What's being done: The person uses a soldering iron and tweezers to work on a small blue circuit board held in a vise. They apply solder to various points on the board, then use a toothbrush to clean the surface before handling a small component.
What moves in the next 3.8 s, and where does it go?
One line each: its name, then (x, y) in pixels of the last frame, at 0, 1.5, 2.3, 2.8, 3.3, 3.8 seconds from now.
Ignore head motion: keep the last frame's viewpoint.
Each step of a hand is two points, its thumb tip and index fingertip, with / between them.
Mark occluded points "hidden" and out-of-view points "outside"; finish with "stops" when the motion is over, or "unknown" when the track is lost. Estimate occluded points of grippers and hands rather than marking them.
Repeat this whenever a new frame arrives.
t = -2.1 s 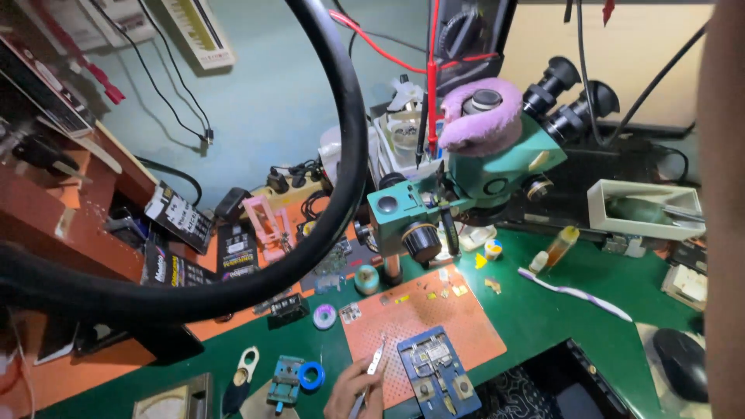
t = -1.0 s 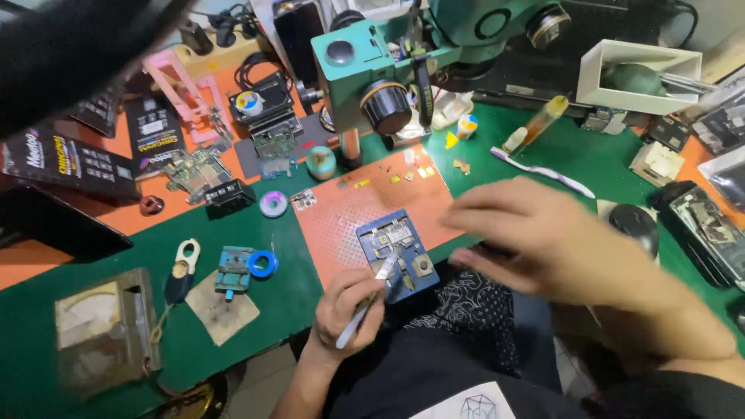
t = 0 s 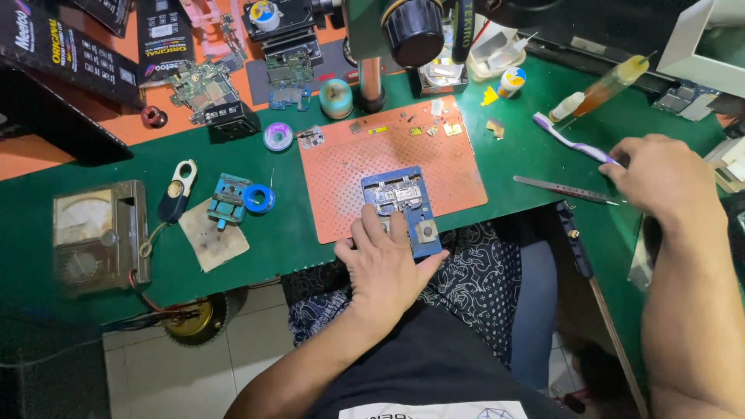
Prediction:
dark blue holder with circuit board: (400, 213) (355, 215) stops
purple and white toothbrush: (580, 145) (501, 149) (412, 214) (422, 213) (409, 218) (430, 209)
left hand: (446, 253)/(393, 220) (360, 279)/(317, 211) (363, 254)/(286, 196) (363, 253)/(287, 198) (359, 251)/(287, 197) (351, 255)/(297, 191)
right hand: (603, 165)/(616, 160) (509, 208)/(501, 169) (445, 257)/(425, 223) (452, 261)/(430, 219) (438, 270)/(421, 226) (459, 249)/(443, 212)

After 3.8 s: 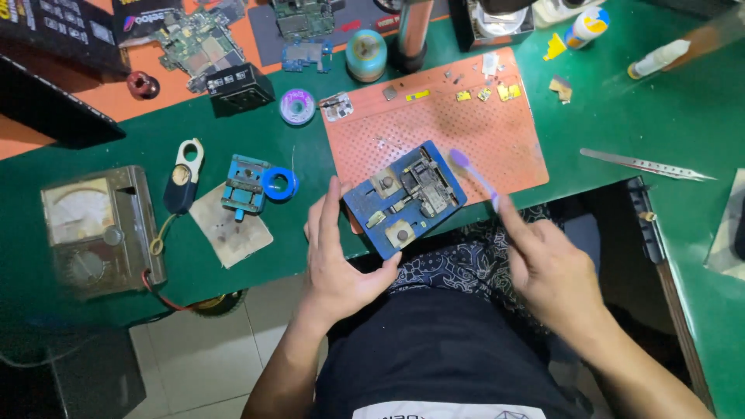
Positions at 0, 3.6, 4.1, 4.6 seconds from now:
dark blue holder with circuit board: (404, 199) (99, 227) stops
purple and white toothbrush: (494, 197) hidden (653, 124) (653, 124)
small teal vise: (244, 185) (232, 184) (418, 183) (432, 180)
left hand: (396, 251)/(334, 180) (250, 208)/(184, 166) (413, 216)/(394, 157) (403, 254)/(409, 248)

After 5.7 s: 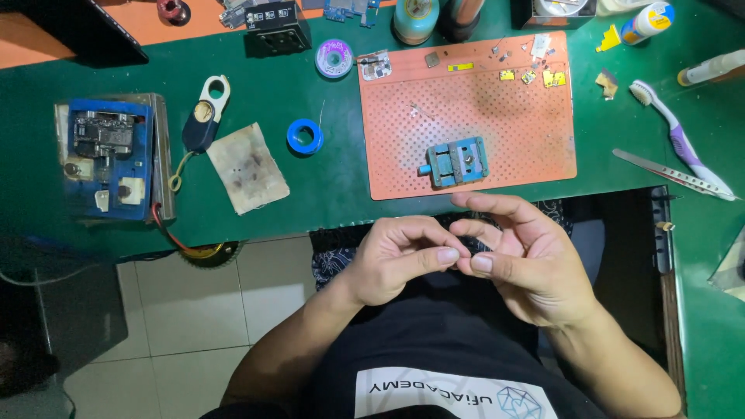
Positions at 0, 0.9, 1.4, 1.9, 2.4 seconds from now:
metal tweezers: (675, 176) (675, 176) (675, 176) (675, 176) (696, 168)
small teal vise: (456, 163) (456, 163) (457, 165) (457, 155) (472, 152)
blue solder wire spool: (304, 136) (304, 136) (304, 136) (346, 159) (362, 172)
left hand: (454, 254)/(465, 254) (441, 267)/(451, 272) (330, 167)/(300, 116) (371, 165)/(346, 120) (390, 172)/(364, 128)
right hand: (473, 267)/(471, 207) (467, 283)/(474, 227) (476, 197)/(486, 145) (468, 174)/(476, 124) (678, 177)/(683, 168)

